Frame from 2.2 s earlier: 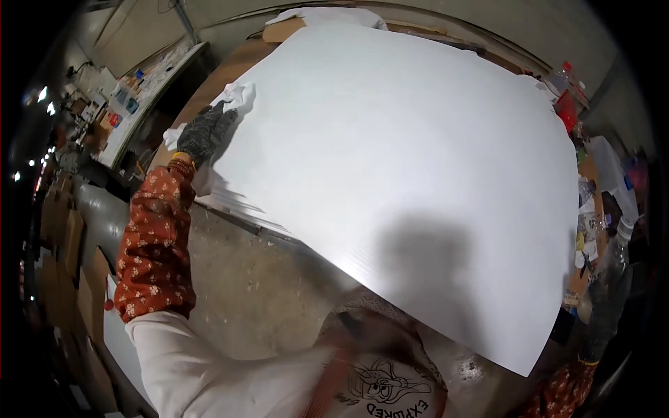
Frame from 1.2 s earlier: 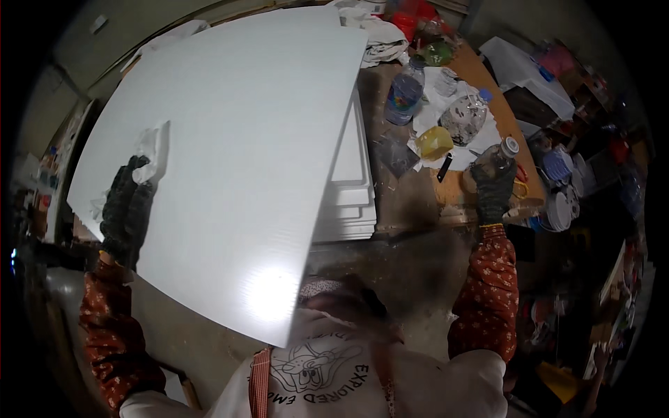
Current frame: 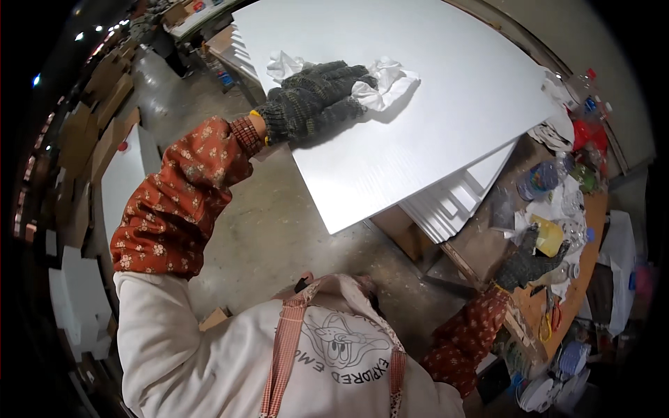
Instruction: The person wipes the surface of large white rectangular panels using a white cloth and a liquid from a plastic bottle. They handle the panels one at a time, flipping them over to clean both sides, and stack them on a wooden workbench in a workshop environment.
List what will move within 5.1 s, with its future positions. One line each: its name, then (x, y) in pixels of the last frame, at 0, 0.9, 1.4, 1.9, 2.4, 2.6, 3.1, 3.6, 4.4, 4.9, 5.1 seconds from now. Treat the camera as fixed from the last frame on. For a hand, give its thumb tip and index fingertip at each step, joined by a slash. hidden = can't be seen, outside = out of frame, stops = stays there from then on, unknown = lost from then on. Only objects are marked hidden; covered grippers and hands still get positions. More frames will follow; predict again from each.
large white panel: (387, 89) (417, 91) (413, 94) (410, 91) (408, 86) (404, 86) (390, 86) (390, 86) (372, 76) (339, 86) (355, 73)
white wiping cloth: (366, 84) (338, 57) (316, 43) (310, 45) (309, 49) (311, 66) (439, 295) (344, 265) (350, 268) (210, 225) (203, 194)
yellow sponge: (547, 235) (355, 272) (404, 281) (367, 273) (432, 284) (453, 300) (536, 262) hidden hidden (540, 266) (540, 266)
left hand: (362, 108)/(375, 83) (339, 68)/(336, 46) (321, 55)/(315, 37) (320, 52)/(310, 36) (313, 57)/(305, 45) (318, 89)/(315, 70) (426, 307)/(442, 296) (350, 257)/(355, 248) (340, 245)/(350, 222) (173, 198)/(173, 181) (175, 164)/(184, 150)
right hand: (530, 228)/(565, 244) (365, 265)/(376, 251) (401, 272)/(441, 279) (368, 263)/(396, 250) (414, 272)/(456, 278) (439, 287)/(480, 296) (522, 255)/(546, 251) (507, 236)/(523, 210) (495, 230)/(523, 204) (400, 187)/(393, 164) (384, 163)/(383, 145)

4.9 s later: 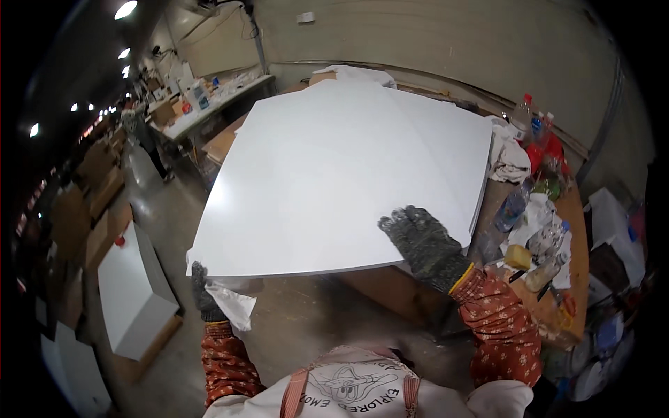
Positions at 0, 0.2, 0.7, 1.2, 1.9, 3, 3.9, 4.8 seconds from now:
large white panel: (334, 178) (343, 167) (278, 105) (278, 42) (297, 43) (282, 77) (338, 163) (289, 161)
white wiping cloth: (230, 303) (221, 276) (129, 136) (142, 8) outside (133, 139) (214, 233) (239, 295)
left hand: (195, 274)/(194, 260) (196, 245)/(204, 235) (116, 83)/(128, 73) unknown
right hand: (396, 238)/(388, 222) (380, 229)/(376, 216) (313, 209)/(317, 174) (297, 216)/(321, 152) (337, 65)/(339, 19) (445, 10)/outside (400, 213)/(382, 184) (259, 264)/(242, 242)

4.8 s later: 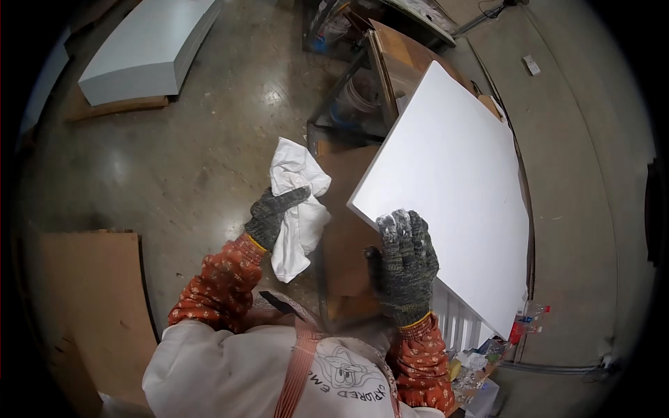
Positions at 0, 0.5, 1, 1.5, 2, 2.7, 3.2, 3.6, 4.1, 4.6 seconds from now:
large white panel: (460, 188) (447, 201) (438, 192) (438, 192) (438, 192) (438, 192) (438, 192) (438, 192) (438, 192) (452, 188)
white wiping cloth: (298, 209) (265, 213) (278, 228) (276, 232) (264, 223) (259, 216) (262, 222) (270, 221) (408, 277) (486, 329)
left hand: (299, 196)/(304, 186) (264, 199)/(273, 194) (281, 208)/(292, 204) (280, 215)/(294, 216) (270, 203)/(280, 207) (258, 200)/(268, 205) (260, 200)/(270, 201) (265, 190)/(287, 197) (345, 247)/(364, 258) (347, 192)/(350, 162)
right hand: (381, 249)/(393, 222) (450, 303)/(473, 291) (404, 289)/(441, 270) (394, 233)/(420, 202) (431, 207)/(441, 200) (427, 198)/(437, 197) (407, 203)/(420, 204) (381, 230)/(401, 208) (411, 309)/(434, 300) (494, 328)/(500, 326)

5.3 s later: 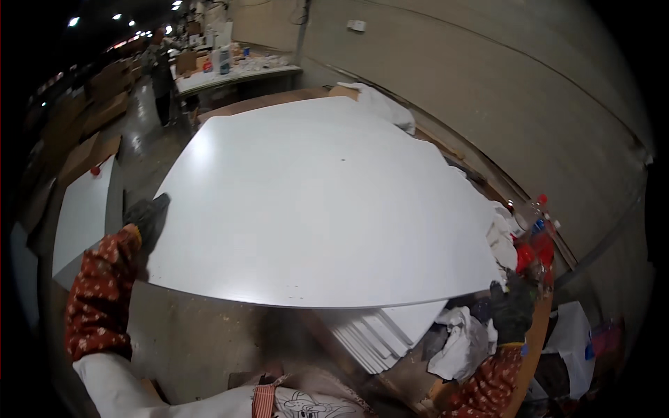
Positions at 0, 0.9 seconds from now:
large white panel: (319, 209) (345, 211)
left hand: (172, 201)/(167, 207) (174, 229)/(171, 231)
right hand: (497, 291)/(513, 277) (548, 189)/(553, 186)

